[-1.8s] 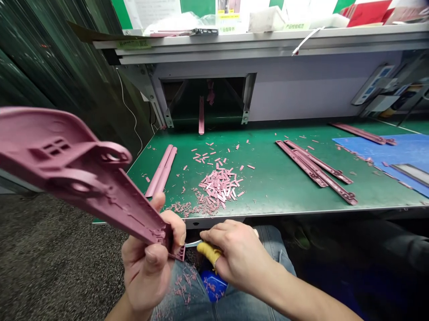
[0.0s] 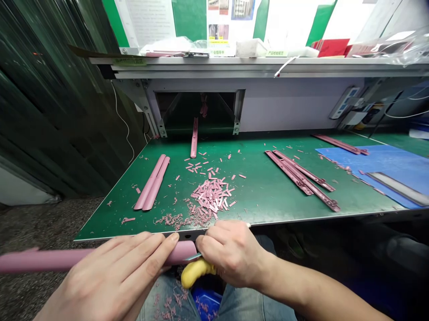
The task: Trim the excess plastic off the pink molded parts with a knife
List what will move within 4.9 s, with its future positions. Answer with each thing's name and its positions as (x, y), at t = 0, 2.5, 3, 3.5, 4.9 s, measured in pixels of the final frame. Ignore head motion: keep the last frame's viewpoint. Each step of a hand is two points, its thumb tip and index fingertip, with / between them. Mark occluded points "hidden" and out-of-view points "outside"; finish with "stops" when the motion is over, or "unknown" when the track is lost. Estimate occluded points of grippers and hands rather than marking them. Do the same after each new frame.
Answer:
pink molded part with square end: (194, 137) hidden hidden (188, 225) (126, 243)
small trimming knife with white handle: (200, 255) hidden hidden (234, 207) (204, 233)

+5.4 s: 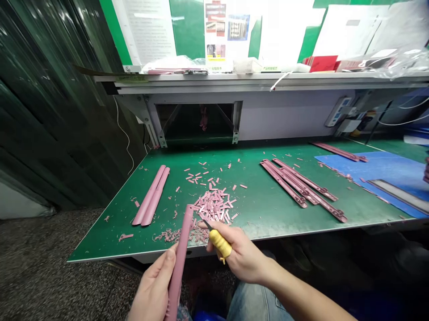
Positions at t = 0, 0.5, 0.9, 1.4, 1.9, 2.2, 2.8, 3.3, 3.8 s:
pink molded part with square end: (177, 272) (186, 287) (174, 265) (174, 259) (193, 257) (184, 264) (185, 288) (167, 249) (187, 255)
small trimming knife with white handle: (210, 227) (205, 225) (182, 320) (191, 251) (214, 199) (211, 206) (205, 217) outside (205, 212)
left hand: (180, 251)/(184, 247) (195, 249)/(195, 257) (175, 214)/(180, 223) (177, 212)/(180, 222) (197, 231)/(198, 239) (195, 237)/(197, 230) (196, 236)/(197, 229) (171, 196)/(173, 194) (190, 236)/(194, 230)
right hand: (212, 233)/(200, 233) (198, 233)/(210, 233) outside (193, 258)/(191, 242) (215, 202)/(212, 195) (219, 204)/(216, 208) (196, 228)/(208, 228) outside (197, 217)/(202, 226)

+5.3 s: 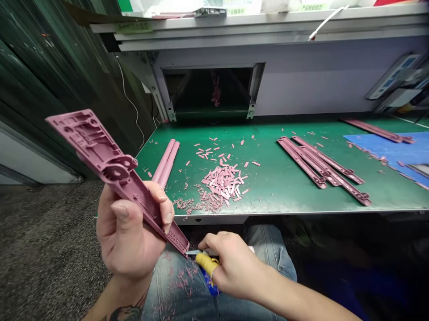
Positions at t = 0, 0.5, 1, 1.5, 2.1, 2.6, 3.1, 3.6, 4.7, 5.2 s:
pink molded part with square end: (131, 189) (144, 197) (150, 200) (147, 201) (121, 230) (169, 247) (166, 206) (154, 200) (177, 208) (179, 212)
small trimming knife with white handle: (200, 252) (202, 239) (220, 235) (217, 228) (214, 232) (214, 222) (221, 239) (216, 246) (192, 268) (191, 279)
right hand: (204, 259)/(201, 255) (206, 243)/(204, 244) (197, 253)/(199, 248) (214, 241)/(212, 233) (213, 230)/(222, 235) (210, 221)/(222, 228) (211, 249)/(216, 237) (207, 269)/(210, 254) (183, 290)/(202, 266) (179, 303)/(200, 283)

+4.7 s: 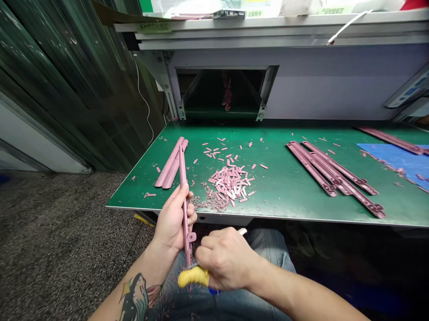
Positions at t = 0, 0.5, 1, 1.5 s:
pink molded part with square end: (185, 203) (187, 208) (186, 208) (196, 210)
small trimming knife with white handle: (196, 264) (196, 274) (208, 257) (199, 252)
left hand: (189, 184)/(190, 187) (183, 185)/(196, 176) (197, 188)/(195, 176) (210, 192)/(204, 177)
right hand: (187, 284)/(206, 263) (185, 295)/(204, 279) (212, 268)/(198, 248) (202, 261)/(202, 254)

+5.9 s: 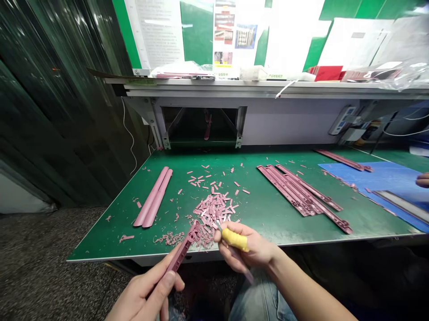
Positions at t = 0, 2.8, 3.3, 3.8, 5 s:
pink molded part with rounded end: (171, 270) (185, 291) (167, 257) (169, 259) hidden
small trimming knife with white handle: (221, 228) (201, 242) outside (207, 242) (201, 231)
left hand: (172, 270)/(182, 244) (193, 246)/(194, 240) (169, 202)/(173, 208) (173, 205)/(175, 210) unknown
right hand: (223, 233)/(214, 245) (196, 250)/(208, 250) outside (205, 252)/(202, 250) (192, 251)/(209, 244)

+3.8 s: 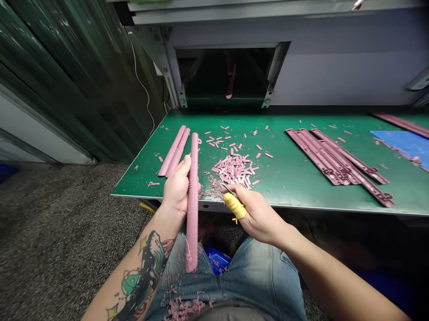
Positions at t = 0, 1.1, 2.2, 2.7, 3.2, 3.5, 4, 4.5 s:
pink molded part with rounded end: (193, 201) hidden (205, 223) (188, 202) (204, 214) (202, 213) (152, 177) (138, 182)
small trimming knife with white handle: (229, 191) (224, 181) (229, 174) (232, 271) (234, 172) (222, 183) (209, 235) (210, 225)
right hand: (228, 199)/(223, 198) (214, 197)/(231, 194) (216, 183)/(232, 180) (193, 304)/(205, 292) (211, 187)/(230, 178) (209, 195)/(227, 196) (213, 240)/(213, 240) (213, 229)/(216, 231)

